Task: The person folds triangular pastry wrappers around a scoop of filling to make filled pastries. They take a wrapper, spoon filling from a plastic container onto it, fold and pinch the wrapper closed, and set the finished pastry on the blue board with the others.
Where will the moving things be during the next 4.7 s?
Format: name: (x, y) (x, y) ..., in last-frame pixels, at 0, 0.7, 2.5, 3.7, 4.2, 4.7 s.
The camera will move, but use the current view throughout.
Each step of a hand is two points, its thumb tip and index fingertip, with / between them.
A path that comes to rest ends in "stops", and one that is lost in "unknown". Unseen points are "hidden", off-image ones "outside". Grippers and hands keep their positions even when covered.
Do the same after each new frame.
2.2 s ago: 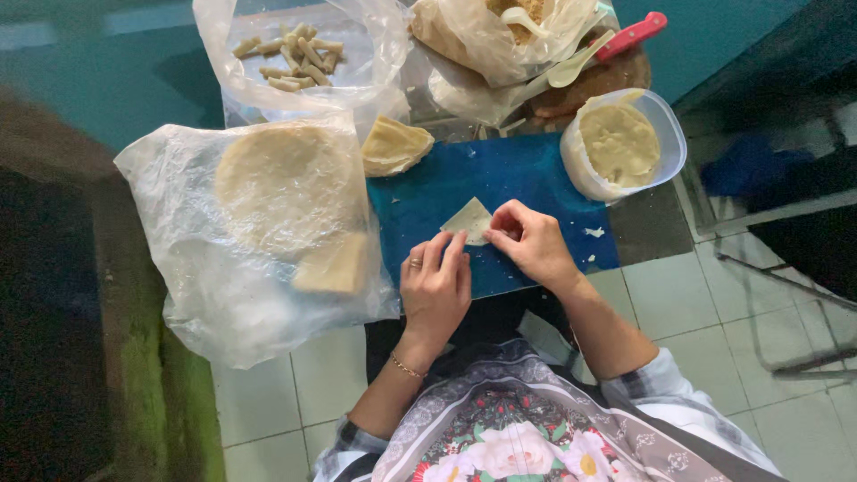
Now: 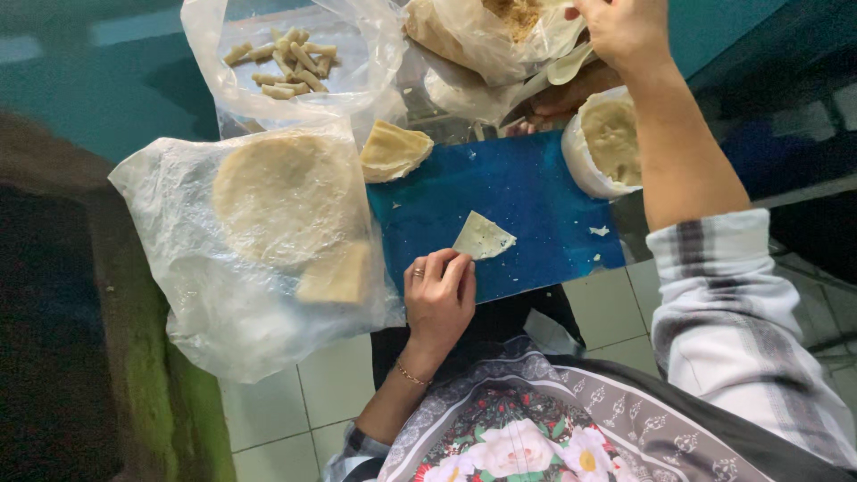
small pale filling spoon: (552, 19) (501, 230) hidden hidden hidden hidden
left hand: (470, 265)/(467, 258) (471, 258)/(480, 232) (483, 246)/(481, 243) (483, 249)/(487, 246) (457, 258)/(466, 238) (458, 252)/(454, 253)
right hand: outside/(575, 3) (518, 225)/(523, 221) unknown

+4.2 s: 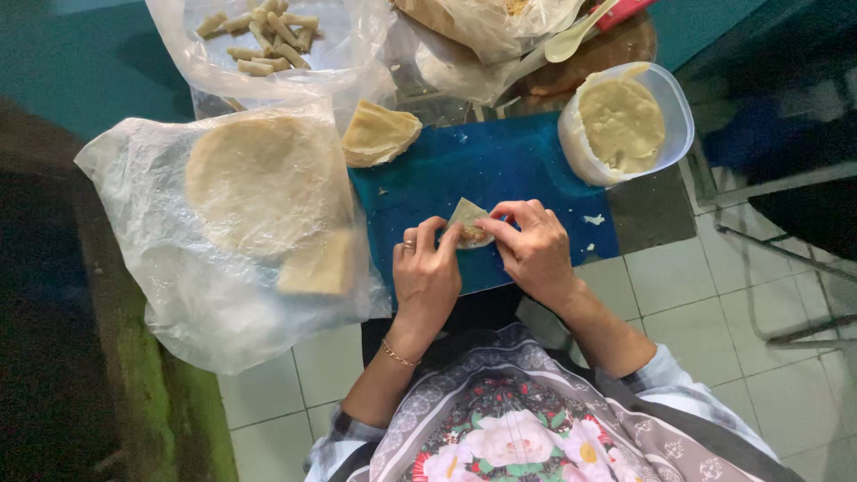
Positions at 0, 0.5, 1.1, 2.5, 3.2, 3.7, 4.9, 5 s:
left hand: (446, 247)/(455, 225) (447, 240)/(442, 241) (455, 240)/(450, 234) (456, 226)/(453, 221) (460, 221)/(456, 222) (462, 223)/(460, 220) (456, 230)/(461, 218) (455, 229)/(461, 218)
right hand: (495, 235)/(483, 221) (496, 230)/(503, 220) (494, 234)/(503, 216) (483, 241)/(474, 227) (474, 233)/(481, 222) (478, 219)/(475, 207) (508, 204)/(474, 199) (504, 205)/(483, 197)

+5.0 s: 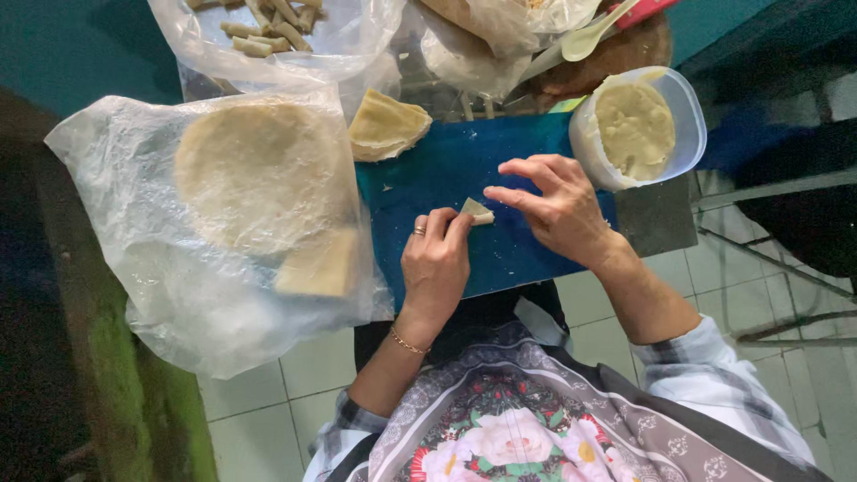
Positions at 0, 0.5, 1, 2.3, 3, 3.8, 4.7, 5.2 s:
triangular wrapper rolled around filling: (477, 213) (465, 210) (410, 80) hidden hidden hidden hidden hidden
small stack of triangular wrappers: (387, 123) (387, 123) (387, 123) (438, 81) (461, 228) (457, 263) stops
thin triangular pastry wrapper: hidden hidden hidden hidden hidden (459, 182) (464, 187) (450, 158)
left hand: (462, 230)/(469, 219) (453, 224)/(454, 207) (452, 229)/(456, 217) (433, 195)/(419, 159) (451, 234)/(449, 226) (444, 269)/(443, 261) stops
right hand: (513, 207)/(492, 199) (492, 218)/(475, 197) (431, 98)/(420, 67) (453, 77)/(451, 80) (478, 223)/(475, 214) (474, 197)/(469, 182) (465, 163)/(461, 145) (456, 131)/(455, 125)

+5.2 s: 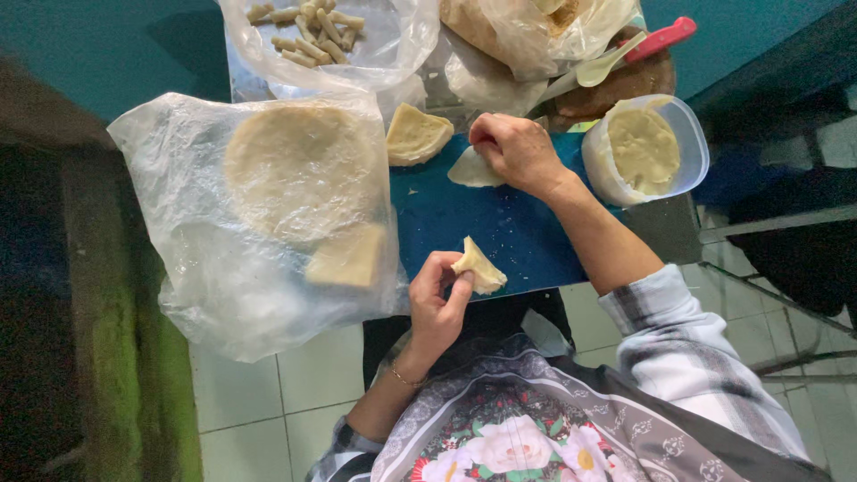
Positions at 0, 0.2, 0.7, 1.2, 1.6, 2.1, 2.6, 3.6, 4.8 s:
small stack of triangular wrappers: (478, 266) (478, 267) (479, 268) (479, 267) (477, 267) (468, 260) (475, 266) (471, 268) (466, 279)
left hand: (469, 271)/(467, 264) (469, 271)/(468, 264) (469, 271)/(469, 263) (468, 269)/(468, 263) (466, 269)/(466, 263) (463, 263)/(460, 257) (474, 267)/(469, 261) (473, 267)/(466, 261) (458, 278)/(453, 274)
right hand: (478, 145)/(477, 139) (473, 145)/(469, 142) (487, 169)/(489, 156) (493, 186)/(489, 179) (484, 184)/(490, 180) (484, 275)/(482, 250) (489, 266)/(487, 261) (490, 280)/(487, 268) (551, 171)/(550, 170)

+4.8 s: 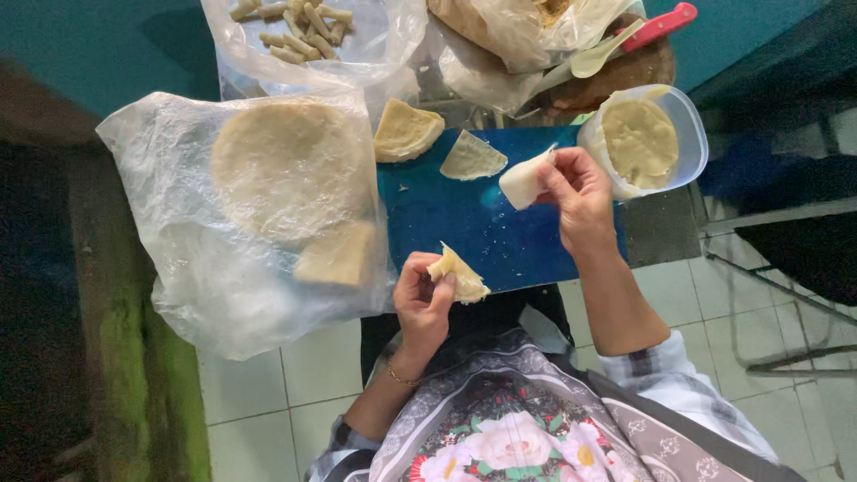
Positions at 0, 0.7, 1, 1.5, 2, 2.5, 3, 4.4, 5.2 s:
thin triangular pastry wrapper: (526, 181) (469, 170) (466, 177) (475, 172) stops
thin triangular pastry wrapper: hidden hidden hidden hidden (501, 219) (471, 200) (475, 199) (481, 194) (481, 194)
thin triangular pastry wrapper: hidden hidden hidden hidden hidden hidden hidden (527, 225) (478, 218)
right hand: (544, 165)/(544, 164) (467, 193)/(474, 185) (459, 205)/(473, 183) (483, 253)/(476, 247) (525, 208)/(517, 209) (492, 224)/(483, 211) (491, 226)/(489, 214) (547, 216)/(540, 210) (484, 248)/(481, 225)

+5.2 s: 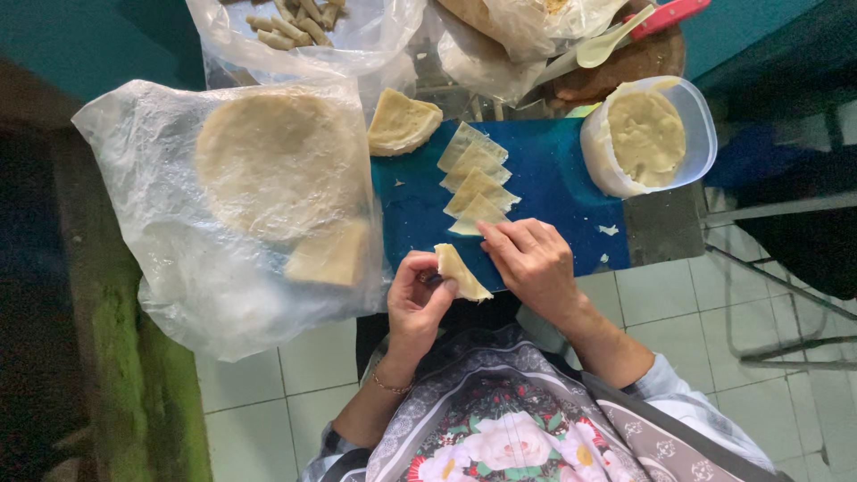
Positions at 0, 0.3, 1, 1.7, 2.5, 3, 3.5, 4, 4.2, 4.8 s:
small stack of triangular wrappers: (461, 273) (462, 272) (469, 267) (472, 283) (449, 304) (468, 293) (469, 295) (467, 313) (459, 321) (459, 315)
thin triangular pastry wrapper: hidden hidden hidden (483, 276) (475, 241) stops
thin triangular pastry wrapper: hidden hidden hidden hidden hidden hidden hidden (486, 286) (533, 245) (480, 265)
left hand: (454, 282)/(444, 267) (457, 278)/(447, 261) (467, 281)/(458, 264) (464, 288)/(455, 275) (448, 308)/(434, 300) (464, 304)/(454, 284) (463, 299)/(455, 288) (456, 310)/(446, 303) (449, 319)/(440, 314) (449, 314)/(439, 309)
right hand: (482, 247)/(480, 223) (484, 258)/(488, 237) (487, 289)/(485, 276) (499, 271)/(493, 263) (493, 269)/(478, 253) (482, 282)/(485, 261) (478, 304)/(475, 289) (508, 278)/(499, 271) (551, 245)/(544, 238) (481, 294)/(480, 275)

